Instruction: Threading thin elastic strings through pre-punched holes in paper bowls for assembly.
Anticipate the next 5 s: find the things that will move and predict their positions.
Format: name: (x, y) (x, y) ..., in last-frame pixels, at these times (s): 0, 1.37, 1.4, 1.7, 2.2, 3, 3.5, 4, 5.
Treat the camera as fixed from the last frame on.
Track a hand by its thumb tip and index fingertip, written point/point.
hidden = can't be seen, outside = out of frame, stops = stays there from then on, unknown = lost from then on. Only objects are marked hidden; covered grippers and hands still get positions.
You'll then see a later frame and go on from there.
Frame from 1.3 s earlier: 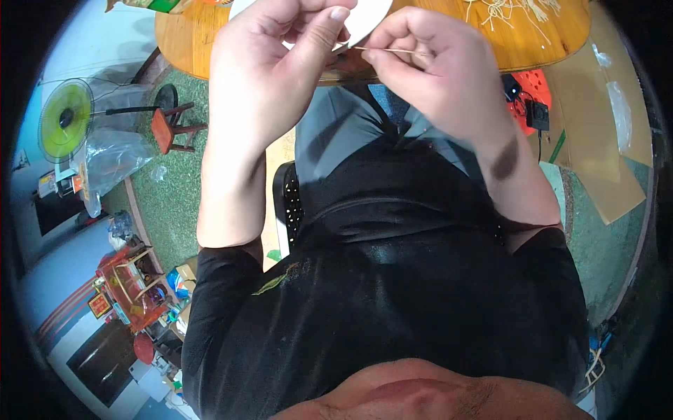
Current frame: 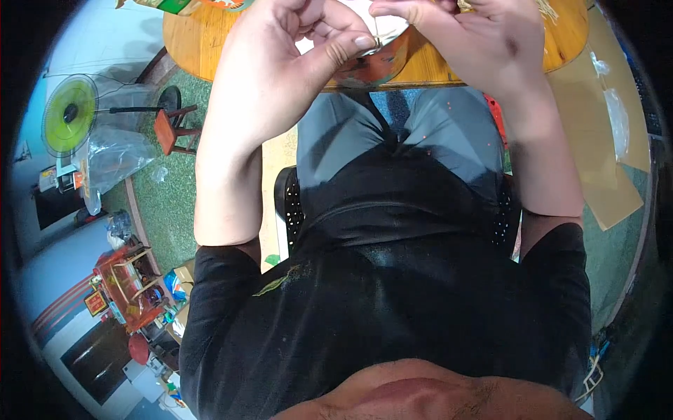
thin beige elastic string: (376, 35) (380, 21) (385, 20) (391, 29) (383, 24) (377, 37) (379, 28) (385, 26) (393, 21)
left hand: (377, 28)/(375, 17) (394, 21)/(396, 18) (403, 21)/(405, 18) (388, 33)/(379, 9) (382, 31)/(359, 26) (349, 60)/(362, 48) (383, 30)/(382, 26) (379, 19)/(379, 21) (384, 25)/(389, 11)
right hand: (400, 6)/outside (401, 36)/(406, 33) (409, 35)/(414, 33) (399, 28)/(392, 40) (398, 28)/(391, 30) (406, 5)/(409, 5) (404, 17)/(408, 5) (390, 55)/(408, 52) (399, 27)/(400, 32)

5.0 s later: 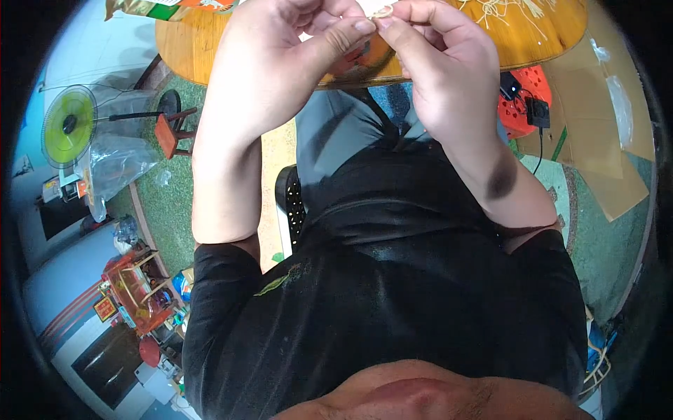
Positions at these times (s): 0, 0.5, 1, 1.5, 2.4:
thin beige elastic string: (379, 15) (379, 17) (382, 20) (374, 26) (396, 15)
left hand: (369, 20)/(372, 4) (371, 26)/(376, 21) (373, 29)/(379, 14) (373, 21)/(379, 3) (389, 11)/(402, 13)
right hand: (386, 21)/(386, 26) (396, 26)/(400, 32) (395, 18)/(390, 26) (397, 26)/(408, 20) (398, 25)/(414, 11)

